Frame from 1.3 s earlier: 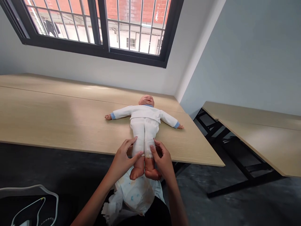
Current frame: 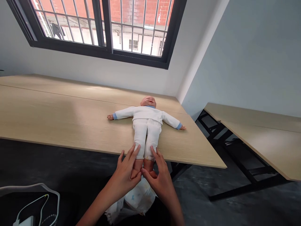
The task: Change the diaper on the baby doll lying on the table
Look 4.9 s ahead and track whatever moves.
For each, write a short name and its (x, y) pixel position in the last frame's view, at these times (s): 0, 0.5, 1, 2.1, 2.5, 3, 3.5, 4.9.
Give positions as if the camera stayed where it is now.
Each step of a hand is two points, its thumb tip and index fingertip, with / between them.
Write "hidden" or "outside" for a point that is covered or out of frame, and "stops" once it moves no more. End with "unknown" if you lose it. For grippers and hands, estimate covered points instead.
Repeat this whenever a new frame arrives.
white printed disposable diaper: (138, 196) (138, 196) (138, 196) (132, 189) (158, 203) (191, 190) (182, 194) (173, 214)
left hand: (139, 170)/(141, 146) (141, 170)/(146, 148) (136, 170)/(132, 148) (121, 202)/(130, 173) (138, 221)/(149, 185) (183, 185)/(183, 174) (171, 185)/(175, 177) (164, 224)/(167, 218)
right hand: (145, 169)/(151, 148) (147, 168)/(148, 149) (151, 166)/(160, 148) (149, 188)/(143, 173) (187, 206)/(175, 201) (202, 142)/(190, 143) (216, 186)/(205, 205) (186, 202)/(183, 225)

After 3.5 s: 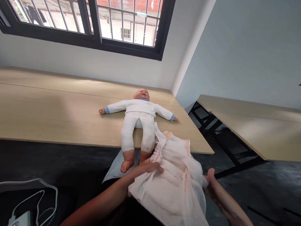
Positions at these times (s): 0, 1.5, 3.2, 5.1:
baby doll in white outfit: (140, 112) (140, 112) (144, 103) (140, 110)
white printed disposable diaper: (170, 178) (166, 195) (142, 149) (138, 137)
left hand: (162, 171)/(167, 164) (157, 205)/(160, 199) (145, 77)/(157, 84) (134, 140)/(144, 141)
right hand: (203, 169)/(194, 186) (178, 185)/(174, 205) (158, 133)/(158, 134) (162, 124)/(153, 126)

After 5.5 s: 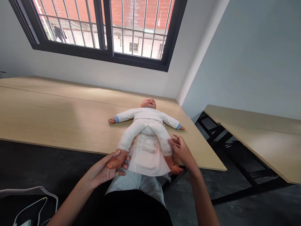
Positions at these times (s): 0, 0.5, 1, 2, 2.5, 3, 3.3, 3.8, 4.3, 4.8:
white printed disposable diaper: (147, 153) (144, 143) (151, 130) (153, 127) (150, 129) (154, 127) (151, 128) (151, 128) (150, 129) (148, 126)
left hand: (123, 154)/(128, 155) (130, 157)/(136, 162) (135, 161)/(143, 169) (131, 117)/(132, 113) (137, 123)/(136, 120) (148, 117)/(145, 121) (144, 113)/(142, 117) (139, 119)/(136, 113) (130, 125)/(125, 125) (128, 120)/(126, 122)
right hand: (169, 139)/(170, 135) (147, 139)/(144, 141) (149, 114)/(152, 118) (156, 120)/(156, 122) (141, 119)/(142, 112) (165, 121)/(169, 129) (159, 118)/(162, 126) (158, 118)/(162, 115) (148, 108)/(148, 108) (128, 123)/(128, 117)

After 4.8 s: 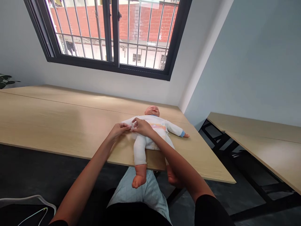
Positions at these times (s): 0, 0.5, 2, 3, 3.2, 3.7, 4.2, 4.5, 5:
left hand: (133, 128)/(131, 130) (130, 126)/(129, 127) (154, 135)/(154, 135) (156, 142)/(156, 143) (152, 135)/(155, 134) (149, 136)/(153, 134) (151, 138)/(151, 141) (165, 139)/(154, 135) (159, 138)/(154, 131)
right hand: (132, 130)/(132, 124) (142, 125)/(141, 122) (150, 139)/(152, 121) (162, 146)/(160, 135) (162, 146)/(161, 135) (162, 146)/(161, 135) (158, 146)/(157, 137) (168, 146)/(167, 138) (166, 143)/(165, 140)

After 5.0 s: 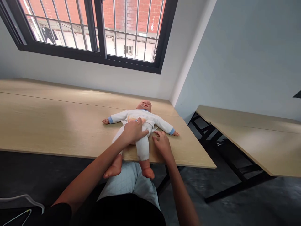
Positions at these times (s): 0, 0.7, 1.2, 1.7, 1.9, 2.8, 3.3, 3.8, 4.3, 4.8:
left hand: (147, 132)/(142, 125) (145, 133)/(140, 125) (146, 134)/(140, 126) (153, 142)/(142, 125) (153, 141)/(142, 124) (152, 133)/(145, 127) (146, 138)/(144, 128) (151, 136)/(147, 127) (142, 126)/(142, 125) (134, 126)/(138, 128)
right hand: (154, 137)/(154, 133) (162, 136)/(158, 137) (156, 137)/(155, 129) (156, 136)/(156, 135) (155, 135)/(155, 135) (148, 126)/(148, 127) (147, 127)/(149, 122) (147, 123)/(150, 120) unknown

